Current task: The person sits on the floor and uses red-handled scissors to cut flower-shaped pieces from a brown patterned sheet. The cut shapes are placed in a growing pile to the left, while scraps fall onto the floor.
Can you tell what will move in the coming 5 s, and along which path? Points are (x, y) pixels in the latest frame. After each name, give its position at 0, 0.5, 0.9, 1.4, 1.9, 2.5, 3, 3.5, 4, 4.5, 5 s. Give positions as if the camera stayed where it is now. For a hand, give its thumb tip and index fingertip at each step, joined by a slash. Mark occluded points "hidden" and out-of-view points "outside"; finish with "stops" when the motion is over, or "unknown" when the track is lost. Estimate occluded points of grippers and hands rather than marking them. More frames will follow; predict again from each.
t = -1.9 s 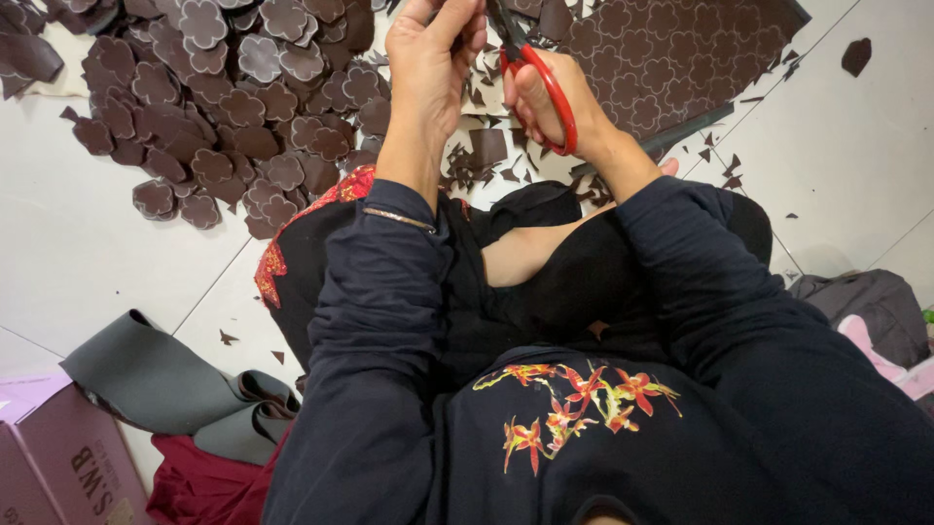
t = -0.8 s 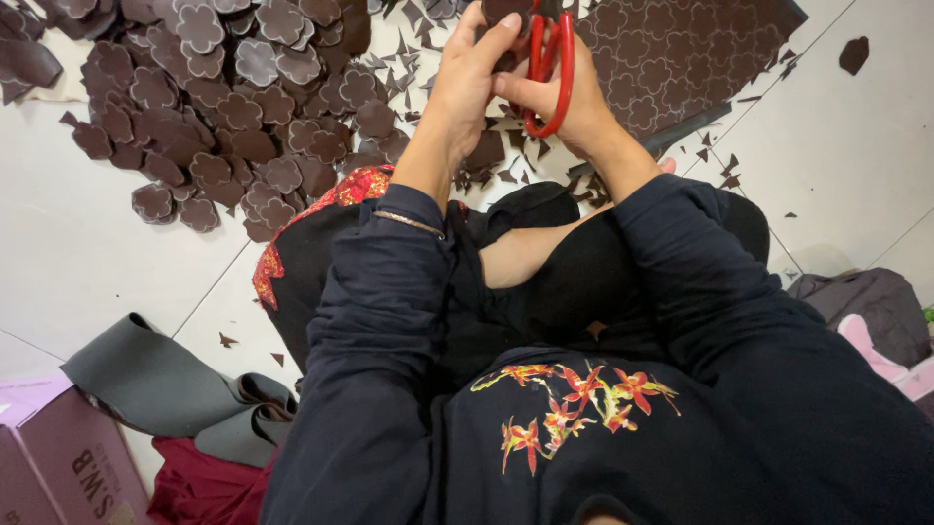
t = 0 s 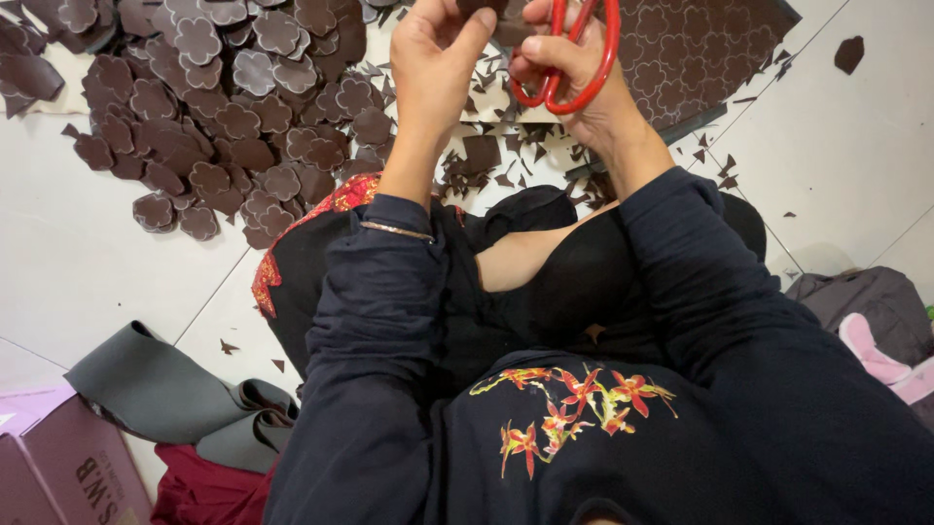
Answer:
red-handled scissors: (569, 32) (575, 35) (587, 28) (593, 29) (587, 27) (544, 35) (530, 51) (516, 63) stops
brown flower-shaped piece: (493, 15) (520, 22) (470, 10) hidden hidden hidden hidden hidden hidden hidden hidden
brown flower-shaped piece: hidden hidden hidden (440, 96) (446, 61) (453, 14) (447, 16) (440, 12) (453, 15) (444, 10) (436, 5)
left hand: (484, 16)/(482, 13) (513, 39)/(515, 29) (477, 14)/(473, 21) (253, 18)/(214, 23) (434, 91)/(434, 68) (446, 17)/outside (452, 15)/outside (453, 10)/outside outside (446, 2)/(444, 6) (447, 2)/(444, 2)
right hand: (533, 44)/(536, 16) (550, 12)/(540, 35) (569, 6)/(553, 18) (577, 5)/(565, 34) (565, 5)/(559, 34) (521, 35)/(509, 52) (510, 55)/(494, 54) (496, 76)/(487, 67) (493, 85)/(483, 75) (501, 77)/(485, 92) (527, 76)/(497, 103)

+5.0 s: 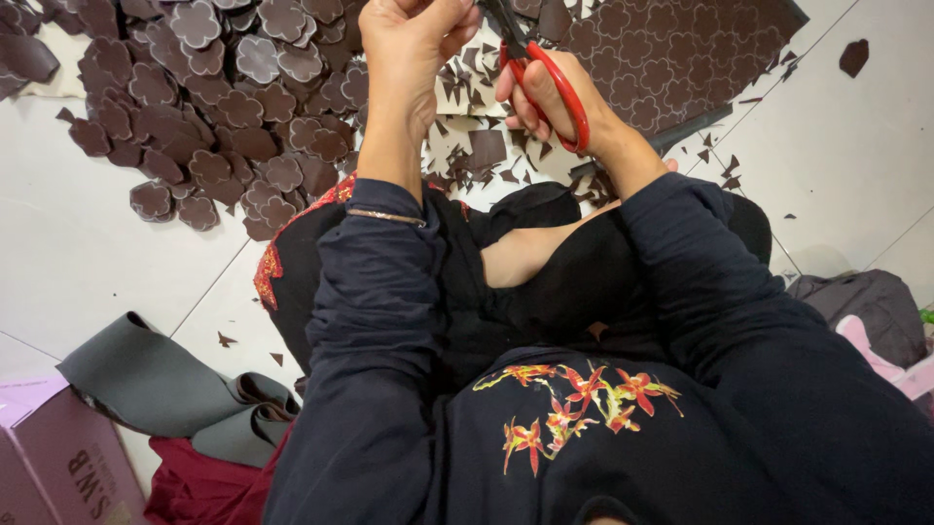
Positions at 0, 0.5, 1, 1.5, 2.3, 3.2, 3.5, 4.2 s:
red-handled scissors: (528, 61) (534, 55) (534, 54) (534, 55) (537, 55) (588, 36) (598, 32) (634, 2)
brown flower-shaped piece: outside outside (466, 0) (467, 2) hidden hidden hidden hidden
brown flower-patterned sheet: (518, 4) (518, 4) (518, 4) (518, 4) (518, 4) (518, 4) (518, 4) outside
left hand: outside outside outside outside (467, 0)/(463, 4) outside unknown
right hand: (541, 70)/(506, 97) (532, 67)/(515, 95) (523, 63)/(498, 71) (533, 62)/(505, 84) (553, 64)/(511, 98) (593, 2)/(551, 25) outside/(567, 9) outside

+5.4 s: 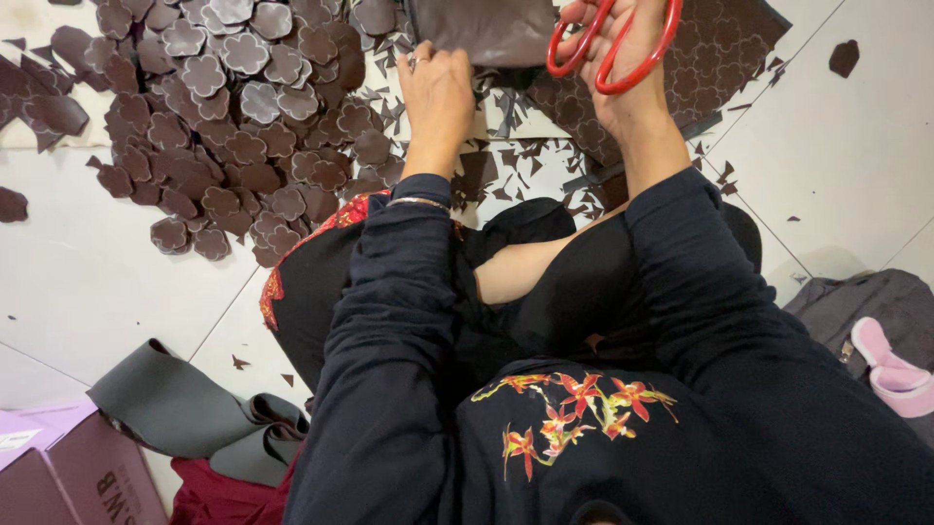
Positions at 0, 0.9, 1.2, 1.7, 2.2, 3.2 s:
red-handled scissors: (619, 26) (636, 10) (613, 22) (596, 24) (511, 104) (499, 121)
brown flower-patterned sheet: (485, 29) (496, 44) (485, 61) (432, 36) (396, 35) (406, 62)
left hand: (460, 60)/(457, 61) (457, 94)/(477, 66) (458, 126)/(463, 85) (419, 71)/(417, 45) (369, 41)/(352, 21) (433, 52)/(424, 40)
right hand: outside/(586, 4) (580, 27)/(612, 1) (572, 30)/outside (562, 4)/outside (480, 124)/(483, 106) (491, 140)/(492, 147)

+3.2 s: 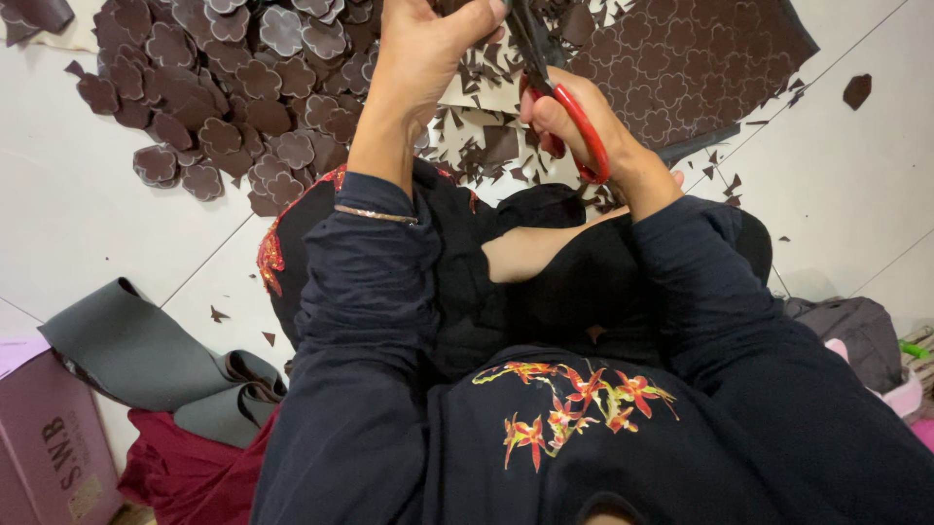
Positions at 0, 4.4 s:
right hand: (546, 107)/(531, 119) (564, 110)/(565, 130)

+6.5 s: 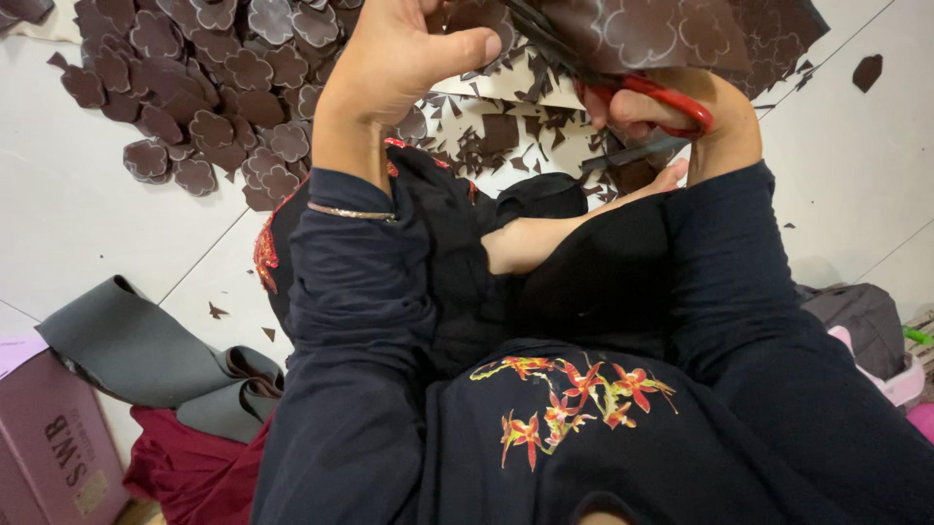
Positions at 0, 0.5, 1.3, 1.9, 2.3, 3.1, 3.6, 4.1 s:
red-handled scissors: (610, 85) (610, 85) (620, 105) (601, 100) (602, 102) (593, 101) (599, 91) (580, 58)
brown flower-patterned sheet: (635, 29) (639, 33) (642, 50) (630, 60) (631, 62) (624, 64) (627, 31) hidden
left hand: (490, 45)/(484, 8) (489, 48)/(489, 1) (485, 71)/(497, 2) (490, 68)/(495, 3) (490, 70)/(475, 22) (486, 76)/(498, 21) (475, 65)/(487, 7) outside
right hand: (608, 113)/(599, 113) (608, 114)/(587, 98) (588, 116)/(574, 91) (564, 113)/(558, 81) (563, 114)/(559, 81) (559, 115)/(560, 77) (609, 119)/(603, 129) (571, 70)/(576, 109)

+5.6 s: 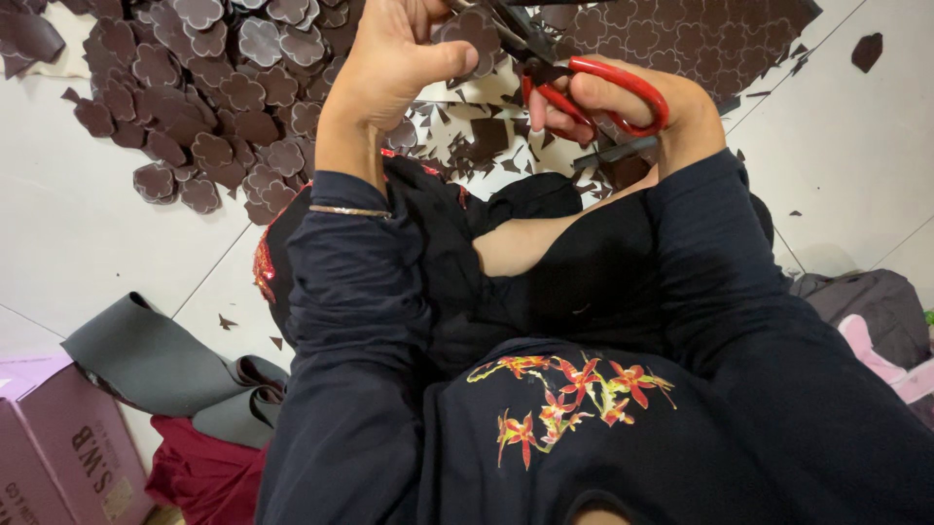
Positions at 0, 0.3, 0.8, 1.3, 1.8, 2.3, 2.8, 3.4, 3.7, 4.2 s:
red-handled scissors: (562, 73) (559, 71) (579, 17) (587, 9) (590, 7) (564, 25) (522, 54) stops
brown flower-shaped piece: (470, 41) (469, 40) (477, 2) (517, 19) (517, 25) outside outside outside outside hidden
left hand: (472, 57)/outside (469, 58)/outside (472, 2)/outside (514, 24)/(508, 18) (491, 1)/(502, 22) outside outside outside outside outside
right hand: (584, 92)/(543, 134) (587, 84)/(552, 134) (590, 30)/(537, 62) (547, 22)/(551, 8) (547, 18)/(548, 6) (541, 11)/(519, 28) (508, 64)/(492, 72) (517, 58)/(496, 84) (522, 57)/(505, 86) (528, 56)/(520, 93)

